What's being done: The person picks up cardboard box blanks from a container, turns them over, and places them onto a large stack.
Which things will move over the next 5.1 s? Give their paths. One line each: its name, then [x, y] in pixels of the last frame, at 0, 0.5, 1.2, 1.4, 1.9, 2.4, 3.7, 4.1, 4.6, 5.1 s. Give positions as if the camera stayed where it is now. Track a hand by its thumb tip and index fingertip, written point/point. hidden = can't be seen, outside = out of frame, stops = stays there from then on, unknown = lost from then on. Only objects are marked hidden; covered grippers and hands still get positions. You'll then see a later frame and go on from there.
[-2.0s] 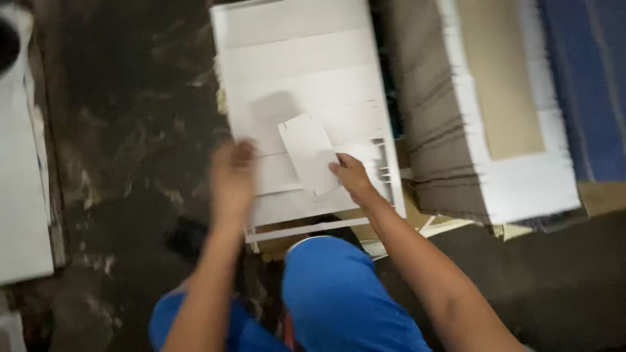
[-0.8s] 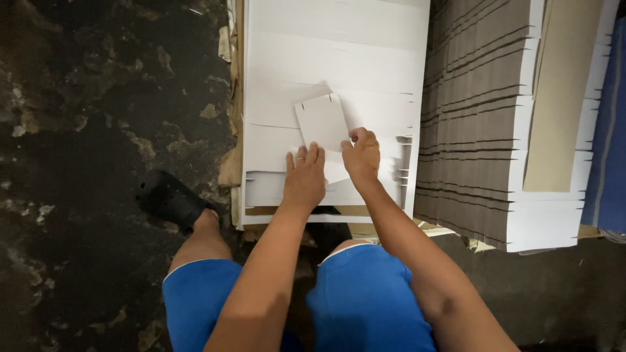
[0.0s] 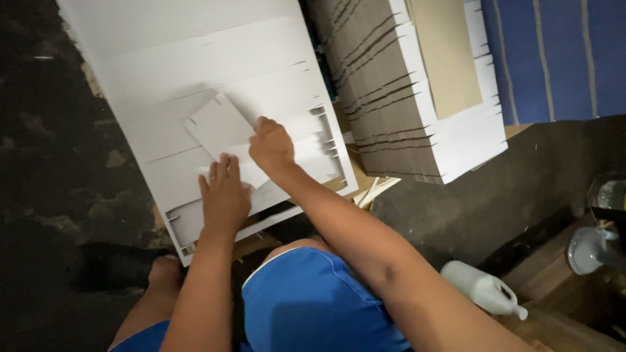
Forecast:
bunch of white box blanks: hidden hidden [493, 170] [476, 170] [476, 173] [469, 170] [451, 164] [461, 166] [469, 165] [449, 162]
left hand: [248, 187]/[233, 157] [248, 180]/[231, 160] [469, 218]/[480, 171] [459, 223]/[457, 177] [444, 213]/[450, 177] [443, 214]/[451, 176] [420, 169]/[395, 146] [428, 170]/[394, 150] [449, 174]/[446, 151] [465, 185]/[466, 168]
right hand: [252, 135]/[258, 130] [250, 136]/[252, 128] [469, 183]/[472, 185] [458, 184]/[458, 184] [461, 187]/[473, 191] [471, 164]/[486, 139] [471, 159]/[489, 147] [478, 159]/[492, 147] [473, 159]/[489, 146] [527, 185]/[537, 173]

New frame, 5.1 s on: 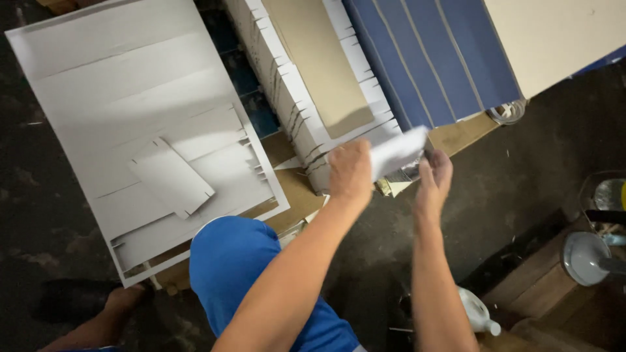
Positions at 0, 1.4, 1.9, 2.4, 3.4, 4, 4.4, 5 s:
brown cardboard strip: [323, 66] [323, 66] [323, 66] [317, 49] [333, 92] [332, 97] [301, 68] [301, 68]
left hand: [366, 169]/[363, 154] [171, 192]/[150, 202] [165, 196]/[150, 195] [152, 219]/[134, 219] [153, 227]/[139, 225] [161, 230]/[148, 227] [166, 233]/[152, 234] [172, 233]/[159, 232]
right hand: [425, 161]/[436, 149] [311, 114]/[333, 93] [310, 113]/[351, 84] [358, 86]/[361, 82] [367, 129]/[375, 123] [343, 109]/[350, 97] [278, 64]/[296, 35] [275, 56]/[283, 37]

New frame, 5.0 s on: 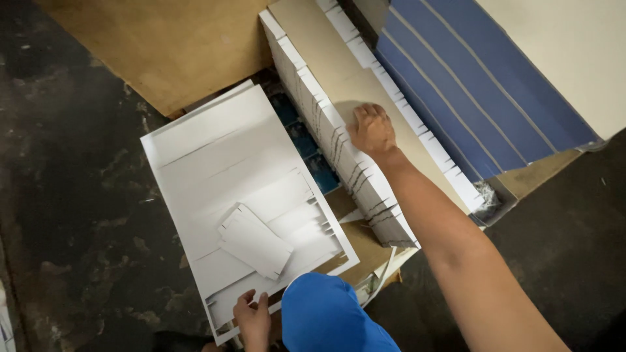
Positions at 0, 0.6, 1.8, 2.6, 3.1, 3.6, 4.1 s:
bunch of white box blanks: [255, 241] [255, 241] [241, 199] [240, 192] [284, 160] [322, 20] [323, 19]
left hand: [264, 293]/[251, 292] [253, 270]/[237, 270] [215, 217]/[197, 201] [216, 209]/[211, 206] [270, 215]/[231, 206] [276, 221]/[230, 214] [275, 221]/[231, 215]
right hand: [351, 127]/[357, 110] [289, 212]/[291, 198] [249, 194]/[238, 173] [229, 194]/[216, 190] [282, 146]/[283, 142] [329, 44]/[339, 31] [330, 36]/[343, 28]

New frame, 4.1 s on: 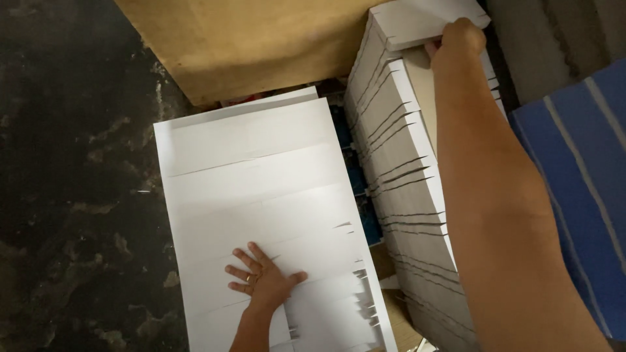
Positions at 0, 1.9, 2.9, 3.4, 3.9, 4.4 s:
thick bunch of white box blanks: hidden hidden [260, 284] [259, 291] [260, 299] [260, 301]
left hand: [306, 275]/[250, 247] [305, 267]/[248, 236] [215, 301]/[216, 291] [210, 301]/[207, 294] [192, 292]/[205, 295] [193, 290]/[212, 297]

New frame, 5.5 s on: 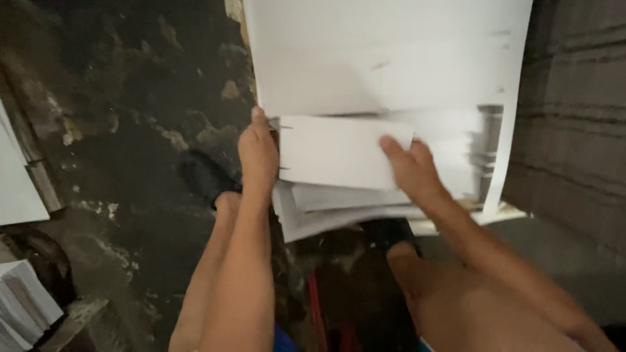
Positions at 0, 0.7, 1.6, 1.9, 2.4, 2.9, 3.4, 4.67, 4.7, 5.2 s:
thick bunch of white box blanks: [342, 153] [412, 110] [330, 137] [307, 216] [288, 289] [266, 316] [286, 351] [156, 98] [199, 83] outside
left hand: [260, 110]/[280, 136] [288, 124]/[235, 92] [297, 172]/[223, 114] [320, 228]/[282, 174] [259, 270]/[270, 214] outside/[222, 283] [247, 347]/[254, 284] [287, 235]/[286, 219] [288, 243]/[286, 226] unknown
right hand: [386, 143]/[384, 158] [463, 116]/[477, 143] [375, 142]/[394, 115] [346, 206]/[345, 190] [322, 308]/[315, 221] [335, 242]/[308, 243] outside/[336, 319] outside outside unknown

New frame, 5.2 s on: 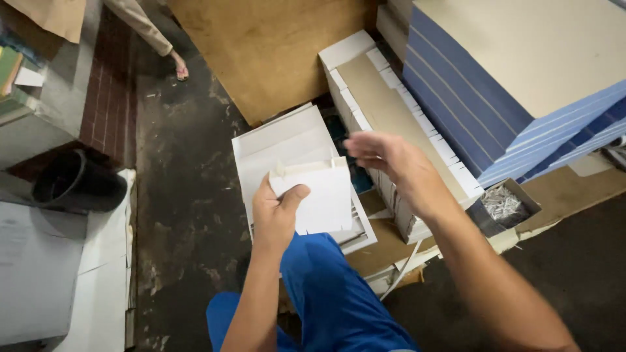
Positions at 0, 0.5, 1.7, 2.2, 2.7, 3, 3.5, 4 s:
thick bunch of white box blanks: [315, 198] [335, 208] [376, 236] [390, 242] [384, 244] [378, 250] [386, 246] [393, 246]
left hand: [308, 188]/[301, 173] [333, 187]/[324, 177] [373, 223]/[371, 215] [388, 228]/[383, 219] [387, 231]/[377, 218] [387, 230]/[375, 224] [389, 234]/[379, 220] [395, 241]/[385, 228]
right hand: [392, 145]/[359, 142] [358, 166]/[352, 161] [466, 227]/[458, 233] [520, 221]/[516, 222] [377, 224]/[374, 211] [379, 210]/[378, 206] [389, 213]/[389, 214] [399, 208]/[396, 214]

